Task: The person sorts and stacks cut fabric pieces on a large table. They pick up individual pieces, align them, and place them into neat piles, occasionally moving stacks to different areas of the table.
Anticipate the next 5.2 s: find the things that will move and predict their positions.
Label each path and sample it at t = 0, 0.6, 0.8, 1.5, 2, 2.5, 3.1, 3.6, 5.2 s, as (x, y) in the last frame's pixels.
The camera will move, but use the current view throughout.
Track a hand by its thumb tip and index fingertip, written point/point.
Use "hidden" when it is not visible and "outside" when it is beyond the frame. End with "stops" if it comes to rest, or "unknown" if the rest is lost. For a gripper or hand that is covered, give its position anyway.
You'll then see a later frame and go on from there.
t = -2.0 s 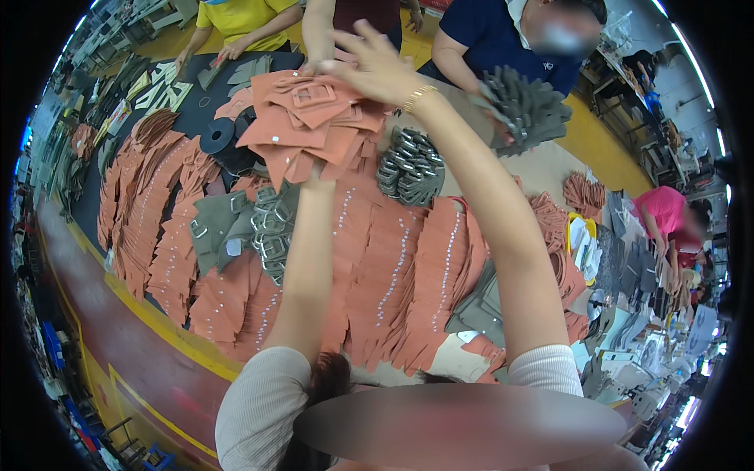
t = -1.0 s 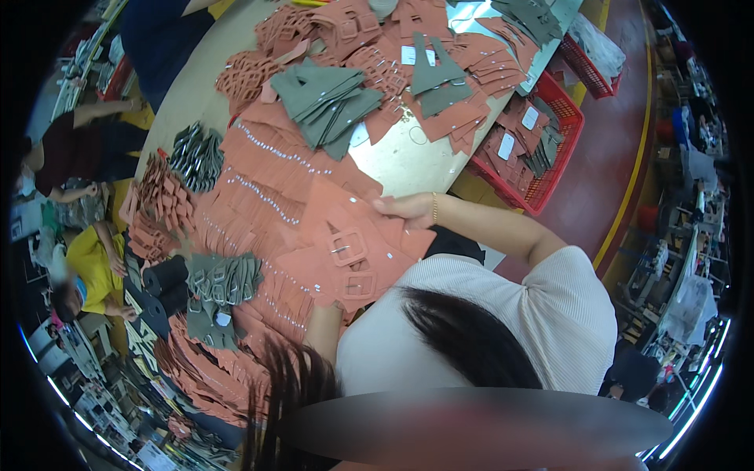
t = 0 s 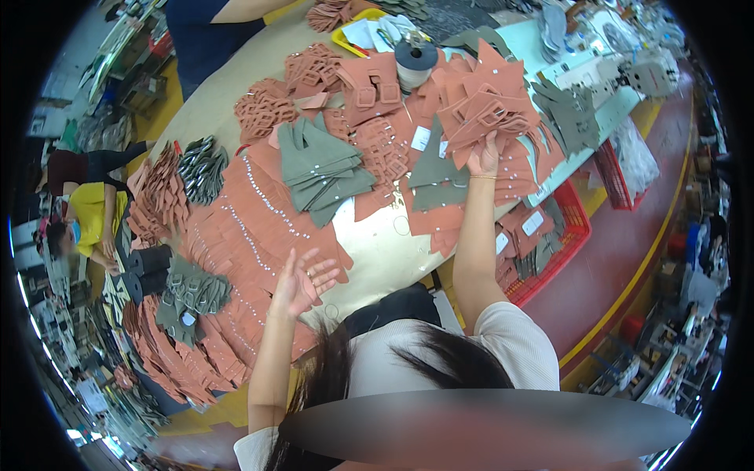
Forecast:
stack of salmon pieces with buckles: (485, 104) (457, 110) stops
stack of green pieces with metal buckles: (197, 287) (197, 287) (197, 287) (197, 287) (197, 285) (201, 285) (188, 312) (257, 307) (251, 285)
thin rubber band: hidden hidden hidden hidden hidden hidden (203, 318) (266, 309) hidden
left hand: (292, 249)/(318, 250) (298, 277)/(312, 275) (305, 289)/(316, 285) (251, 332)/(260, 322) (207, 313)/(215, 308) (202, 303)/(208, 295) (203, 338)/(207, 314) (243, 332)/(248, 301) (267, 311)/(248, 305)
right hand: (492, 129)/(488, 117) (468, 138)/(473, 135) (455, 147)/(481, 136) (281, 296)/(275, 278) (220, 273)/(224, 267) (199, 278)/(221, 272) (197, 313)/(198, 269) (275, 303)/(283, 294) (255, 290)/(255, 282)

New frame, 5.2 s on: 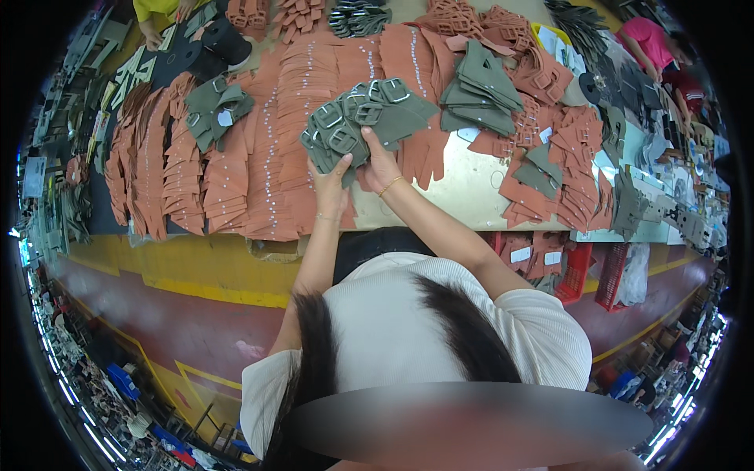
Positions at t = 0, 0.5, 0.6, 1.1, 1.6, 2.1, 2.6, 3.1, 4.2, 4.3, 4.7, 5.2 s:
stack of green pieces with metal buckles: (363, 121) (344, 105) (343, 106) (342, 106) (344, 108) (345, 105) (345, 92) (347, 85) (364, 96) stops
left hand: (352, 157)/(322, 142) (339, 140)/(331, 138) (337, 142)/(331, 140) (327, 129)/(339, 128) (339, 135)/(329, 139) (322, 135)/(313, 134) (343, 121)/(341, 90) (334, 126)/(332, 88) (362, 144)/(346, 103) (359, 144)/(342, 103) (356, 147)/(340, 112) (363, 154)/(345, 117)
right hand: (366, 128)/(359, 124) (361, 117)/(370, 118) (373, 122)/(385, 121) (354, 119)/(361, 114) (363, 118)/(368, 124) (360, 107)/(361, 112) (344, 108)/(351, 113) (351, 105)/(353, 110) (423, 66)/(425, 61) (456, 54)/(458, 51) (543, 51)/(543, 52) (545, 39)/(548, 39)

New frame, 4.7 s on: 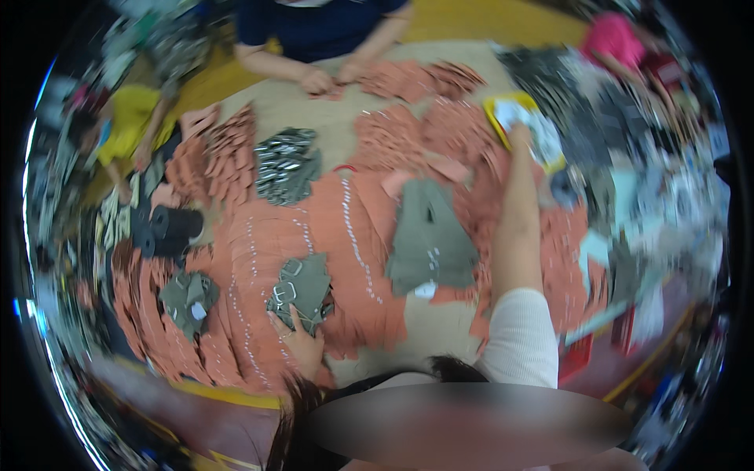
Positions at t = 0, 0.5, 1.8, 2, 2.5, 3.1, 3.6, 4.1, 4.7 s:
stack of green pieces with metal buckles: (302, 292) (302, 292) (299, 306) (298, 304) (301, 302) (294, 309) (306, 295) stops
red thread snips: hidden hidden hidden (330, 291) (371, 316) (407, 335) (426, 335) stops
left hand: (317, 327)/(292, 304) (325, 332)/(298, 306) (318, 377)/(288, 363) (311, 383)/(282, 369) (302, 380)/(273, 366) (277, 353)/(249, 341) (285, 282)/(270, 264) (294, 299)/(277, 279) (292, 335)/(322, 329)
right hand: (507, 125)/(508, 125) (507, 103)/(511, 101) (327, 309)/(334, 290) (325, 299)/(333, 280) (318, 307)/(325, 290) (410, 339)/(408, 323) (341, 279)/(346, 271) (293, 255)/(306, 259) (301, 260)/(311, 262)

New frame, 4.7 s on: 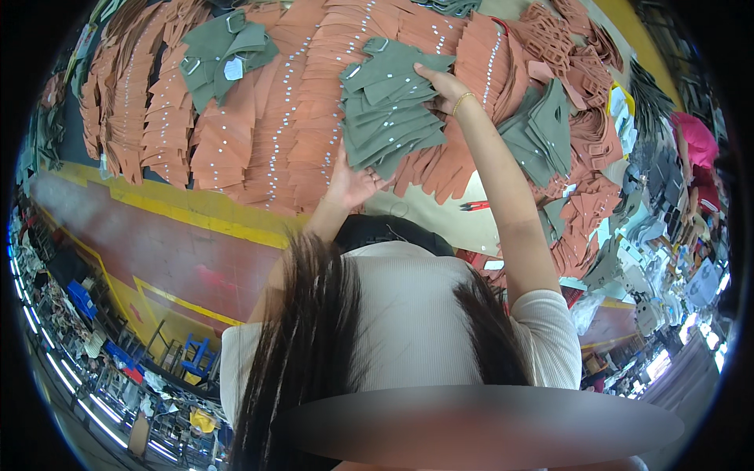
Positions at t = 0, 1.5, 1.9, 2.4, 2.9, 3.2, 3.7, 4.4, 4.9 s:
stack of green pieces with metal buckles: (391, 106) (385, 76) (395, 77) (384, 69) (365, 58) stops
stack of green slotted fabric pieces: (547, 127) (547, 127) (547, 127) (547, 127) (547, 127) (547, 127) (546, 122) (600, 149) (557, 229)
stack of green slotted fabric pieces: (529, 148) (529, 148) (529, 148) (529, 148) (529, 148) (529, 148) (529, 148) (529, 148) (539, 130)
left hand: (348, 141)/(383, 149) (328, 87)/(317, 75) (407, 39)/(402, 10) (420, 61)/(424, 33) (460, 151)/(466, 121) (447, 175)/(452, 146) (446, 192)/(449, 166) (491, 129)/(490, 108) (513, 122)/(492, 109)
right hand: (413, 66)/(412, 74) (436, 64)/(430, 66) (435, 79)/(422, 89) (457, 161)/(453, 159) (538, 160)/(528, 147) (532, 152)/(523, 137) (540, 142)/(527, 128) (601, 166)/(600, 158) (560, 247)/(560, 237)

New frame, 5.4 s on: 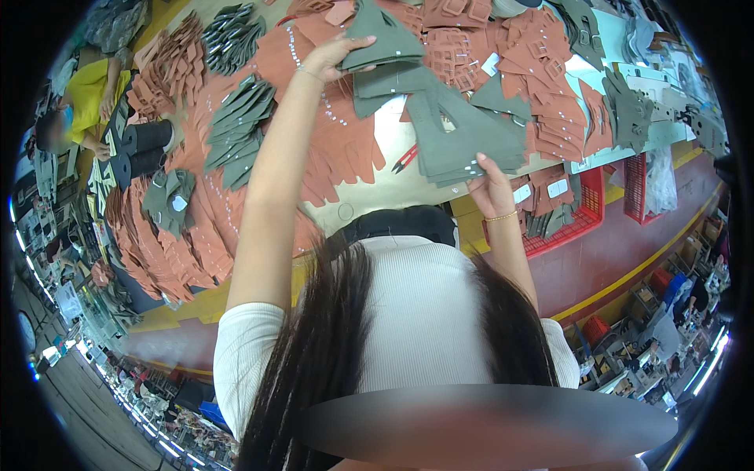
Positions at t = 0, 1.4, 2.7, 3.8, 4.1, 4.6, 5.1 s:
stack of green slotted fabric pieces: (463, 137) (417, 153) (413, 156) (410, 152) (410, 151) (408, 140) (419, 145)
stack of green slotted fabric pieces: (382, 40) (330, 194) (330, 191) (328, 188) stops
left hand: (371, 36)/(371, 35) (327, 214)/(314, 211) (322, 203)/(314, 198) (317, 193)/(305, 190) (316, 193)/(304, 189) (317, 194)/(306, 186) (325, 191)/(311, 181)
right hand: (480, 158)/(479, 145) (444, 165)/(454, 154) (441, 164)/(447, 154) (438, 154)/(447, 145) (436, 145)/(444, 135) (432, 136)/(444, 130) (443, 127)/(453, 112)

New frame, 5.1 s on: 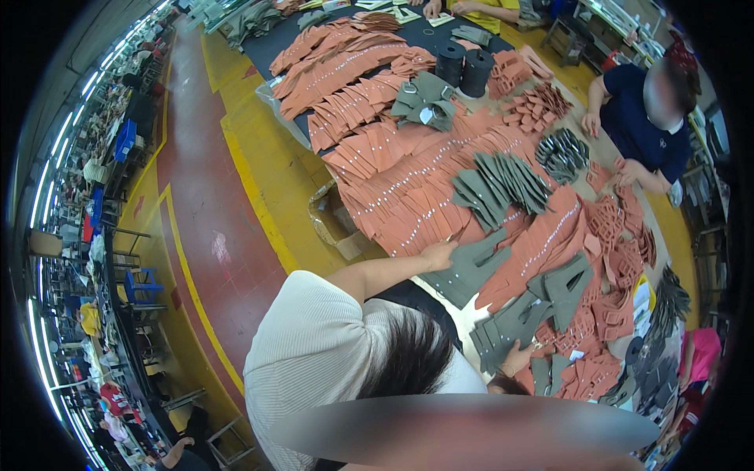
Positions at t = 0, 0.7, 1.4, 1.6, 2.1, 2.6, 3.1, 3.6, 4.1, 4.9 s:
right hand: (518, 340)/(531, 342) (517, 342)/(533, 343) (496, 330)/(509, 322) stops

